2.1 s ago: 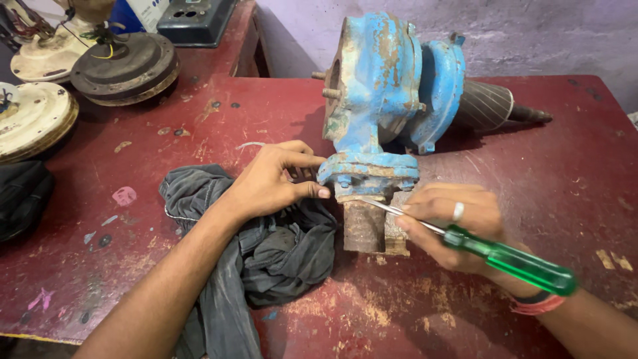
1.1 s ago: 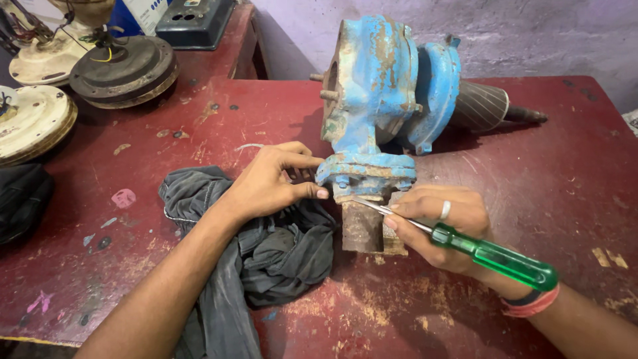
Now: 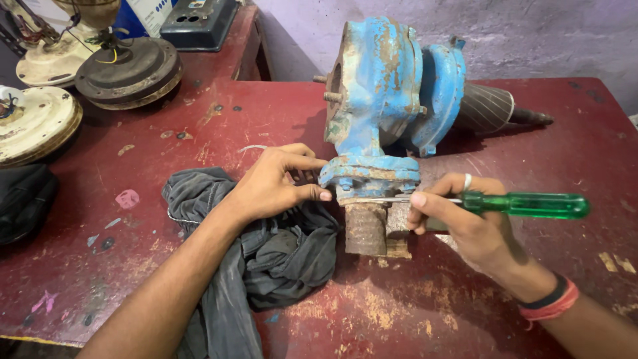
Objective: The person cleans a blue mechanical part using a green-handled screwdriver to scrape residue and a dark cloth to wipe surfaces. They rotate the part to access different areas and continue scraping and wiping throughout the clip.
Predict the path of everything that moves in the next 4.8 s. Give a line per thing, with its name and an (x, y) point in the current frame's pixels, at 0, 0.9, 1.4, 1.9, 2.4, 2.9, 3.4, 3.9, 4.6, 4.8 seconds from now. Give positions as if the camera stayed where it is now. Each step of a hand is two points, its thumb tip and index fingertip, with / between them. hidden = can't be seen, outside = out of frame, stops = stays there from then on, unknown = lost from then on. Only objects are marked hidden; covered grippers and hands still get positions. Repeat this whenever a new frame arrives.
green-handled screwdriver: (480, 202) (469, 203) (476, 205) (494, 226) (494, 225) (490, 226) (489, 226) (476, 241) (477, 237) (469, 253)
right hand: (421, 199)/(418, 207) (419, 199)/(415, 208) (420, 201)/(419, 209) (428, 215)/(427, 215) (420, 214)/(423, 213) (418, 215)/(424, 215) (420, 215)/(423, 214) (404, 227)/(409, 225) (407, 218)/(413, 217) (401, 227)/(409, 224)

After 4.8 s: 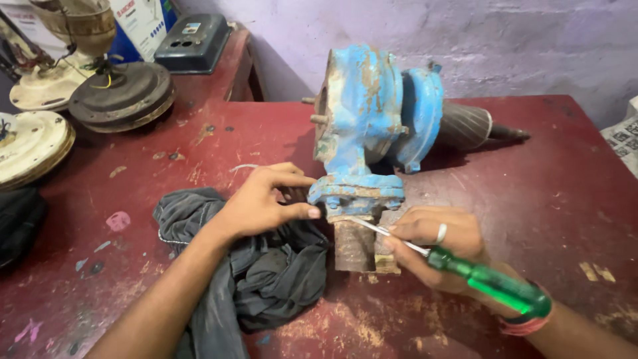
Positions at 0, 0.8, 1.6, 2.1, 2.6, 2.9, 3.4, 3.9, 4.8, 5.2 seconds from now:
green-handled screwdriver: (454, 264) (505, 254) (457, 216) (432, 222) (451, 233) (461, 264) (475, 220) (478, 232) (523, 208) outside
blue metal pump assembly with rotor: (378, 135) (398, 138) (384, 126) (387, 133) (385, 150) (391, 165) (402, 154) (402, 139) (373, 104) (372, 93)
left hand: (313, 212)/(318, 184) (350, 131)/(346, 110) (356, 274)/(386, 198) (368, 278)/(384, 216) (384, 315)/(393, 249) (388, 342)/(402, 268) (382, 279)/(399, 174) (367, 136)/(380, 82) outside/(367, 1) outside
right hand: (388, 240)/(395, 238) (447, 206)/(445, 200) (415, 195)/(417, 187) (395, 223)/(391, 189) (401, 247)/(392, 210) (404, 258)/(391, 232) (410, 206)/(401, 183) (426, 202)/(416, 173) (454, 153)/(439, 133) outside

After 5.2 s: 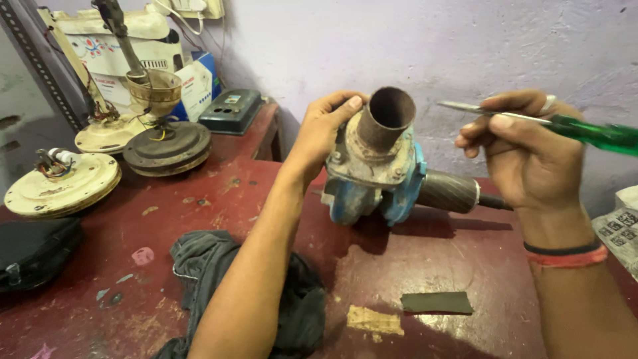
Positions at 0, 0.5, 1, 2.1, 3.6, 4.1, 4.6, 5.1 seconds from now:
green-handled screwdriver: (563, 126) (500, 127) (484, 107) (496, 112) (490, 125) (471, 193) (473, 190) (482, 184)
left hand: (359, 101)/(370, 104) (352, 100)/(362, 97) (347, 111)/(361, 93) stops
right hand: (502, 122)/(488, 111) (456, 129)/(442, 127) (442, 116)/(434, 126) (435, 121)/(433, 127) (407, 136)/(408, 138) (409, 158)/(401, 155) (402, 159)/(408, 156) (411, 150)/(416, 153)

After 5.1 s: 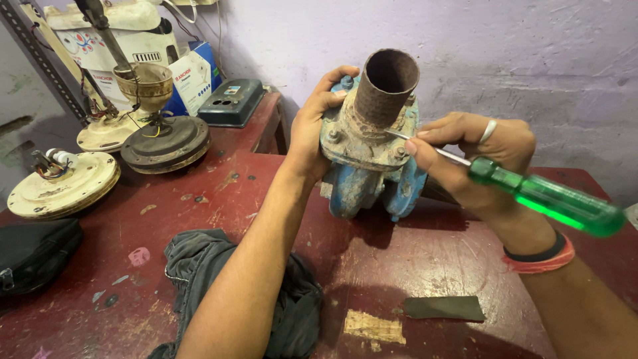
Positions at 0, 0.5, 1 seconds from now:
green-handled screwdriver: (501, 177) (495, 170) (486, 168)
right hand: (413, 138)/(418, 141) (408, 141)/(414, 141) (402, 140)/(405, 138)

